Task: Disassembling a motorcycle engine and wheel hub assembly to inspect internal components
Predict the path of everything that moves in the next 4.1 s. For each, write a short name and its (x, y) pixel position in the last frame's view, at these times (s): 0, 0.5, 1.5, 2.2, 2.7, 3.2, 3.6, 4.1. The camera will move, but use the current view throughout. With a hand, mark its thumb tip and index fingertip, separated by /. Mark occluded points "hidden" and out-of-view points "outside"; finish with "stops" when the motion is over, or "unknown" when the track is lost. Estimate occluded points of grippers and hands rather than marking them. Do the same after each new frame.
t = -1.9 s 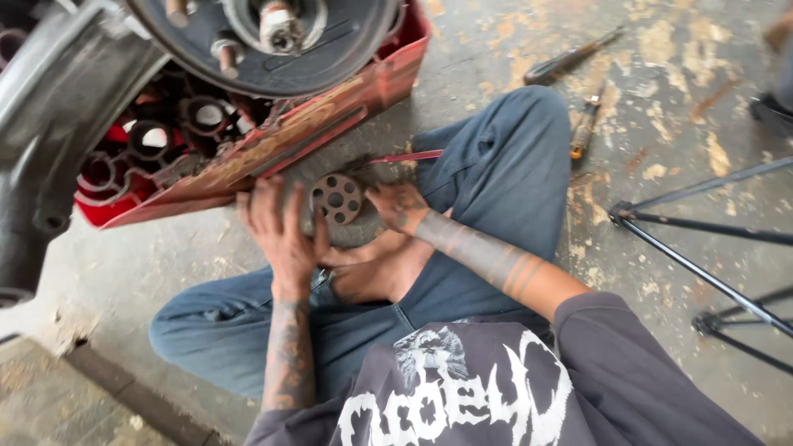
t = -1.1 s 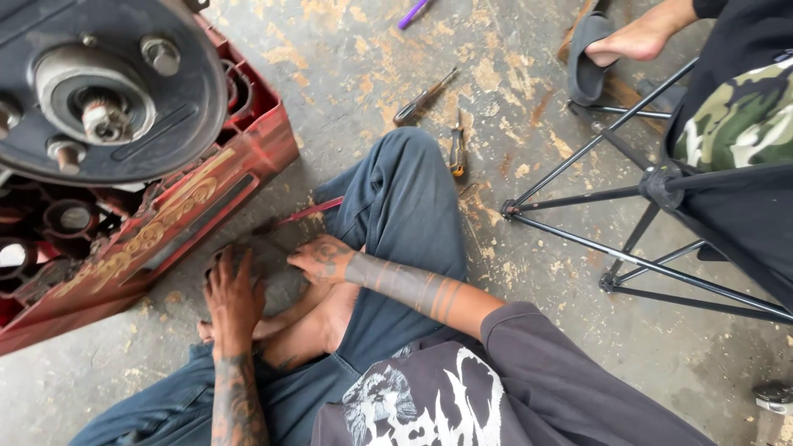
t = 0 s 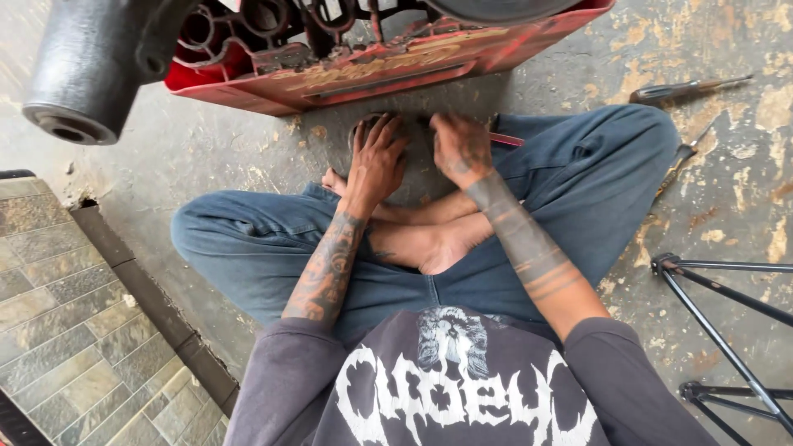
small metal screw: hidden hidden (439, 164) (448, 164) (557, 76) hidden hidden hidden
left hand: (403, 161)/(408, 139) (413, 167)/(411, 142) (432, 170)/(428, 163) (435, 185)/(439, 168) (421, 180)/(425, 161) (425, 176)/(428, 155) stops
right hand: (444, 133)/(440, 119) (455, 134)/(456, 119) (435, 167)/(441, 164) (456, 167)/(454, 157) (555, 83)/(572, 81) (571, 19)/(576, 64) (566, 42)/(570, 80) (592, 140)/(593, 165)

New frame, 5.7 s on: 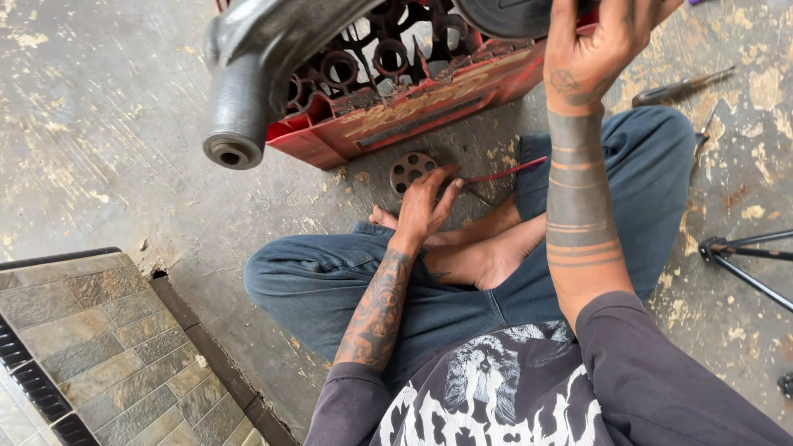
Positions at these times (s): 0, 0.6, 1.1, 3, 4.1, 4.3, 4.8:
small metal screw: hidden hidden hidden hidden hidden (501, 147) (499, 124)
left hand: (459, 183)/(455, 168) (459, 185)/(455, 171) (458, 186)/(454, 173) (449, 178)/(448, 165) (461, 174)/(459, 146) (496, 153)/(501, 135) (481, 121)/(488, 114)
right hand: outside outside outside (537, 109)/(535, 110) (480, 156)/(481, 141) (509, 148)/(510, 139) (509, 125)/(510, 117)

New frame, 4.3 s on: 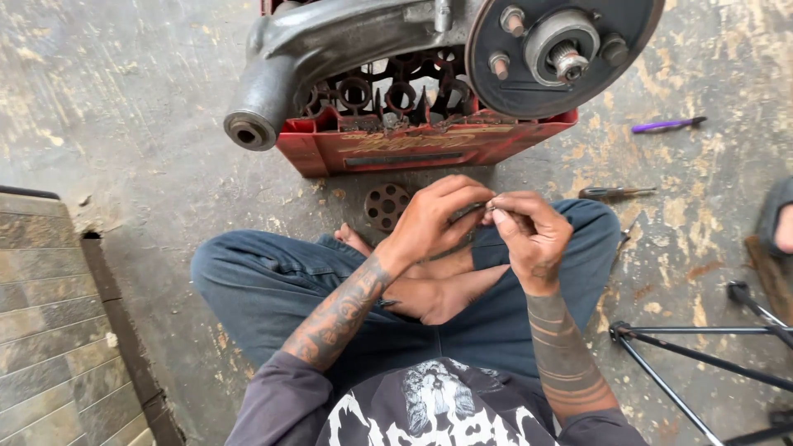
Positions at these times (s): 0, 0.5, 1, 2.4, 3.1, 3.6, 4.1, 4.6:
small metal screw: (488, 207) (498, 188) hidden hidden hidden hidden hidden hidden
left hand: (485, 211)/(492, 197) (486, 181)/(494, 178) (478, 125)/(476, 83) (479, 53)/(472, 13) (483, 54)/(474, 11) (487, 53)/(478, 13) (487, 57)/(478, 14) (488, 63)/(486, 22)
right hand: (494, 210)/(496, 203) (503, 191)/(506, 185) (550, 124)/(553, 117) (530, 28)/(542, 19) (526, 32)/(540, 33) (530, 30)/(547, 30) (522, 34)/(538, 30) (531, 30)/(547, 38)

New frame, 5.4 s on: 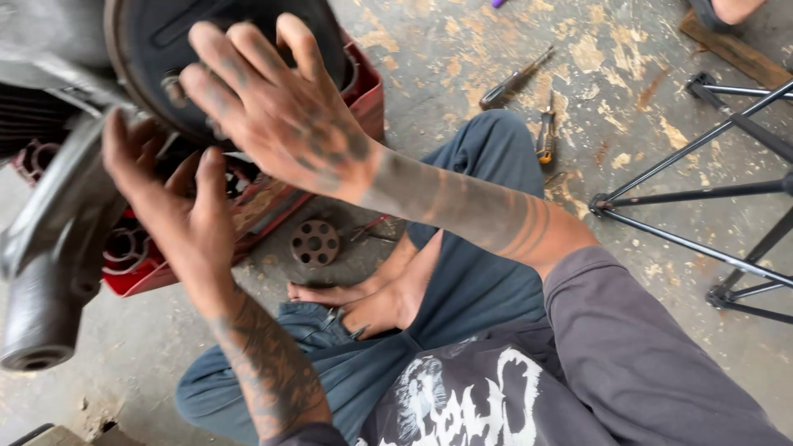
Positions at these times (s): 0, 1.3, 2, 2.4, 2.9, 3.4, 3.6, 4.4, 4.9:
large dark-handled screwdriver: (515, 79) (435, 274) (453, 225) (518, 167) (411, 124) (400, 117) (403, 116) (409, 114) (416, 107)
left hand: (218, 162)/(122, 114) (438, 182)/(420, 169) (405, 239)/(401, 207) (269, 126)/(333, 115) (254, 89)/(281, 57) (248, 88)/(275, 58) (247, 87)/(272, 56) (280, 92)/(298, 75) (278, 96)/(297, 82)
right hand: (212, 102)/(200, 69) (443, 171)/(434, 146) (421, 235)/(404, 215) (504, 168)/(548, 96) (300, 150)/(295, 147) (281, 145)/(275, 142) (285, 142)/(281, 138) (236, 158)/(240, 101) (291, 160)/(251, 104)

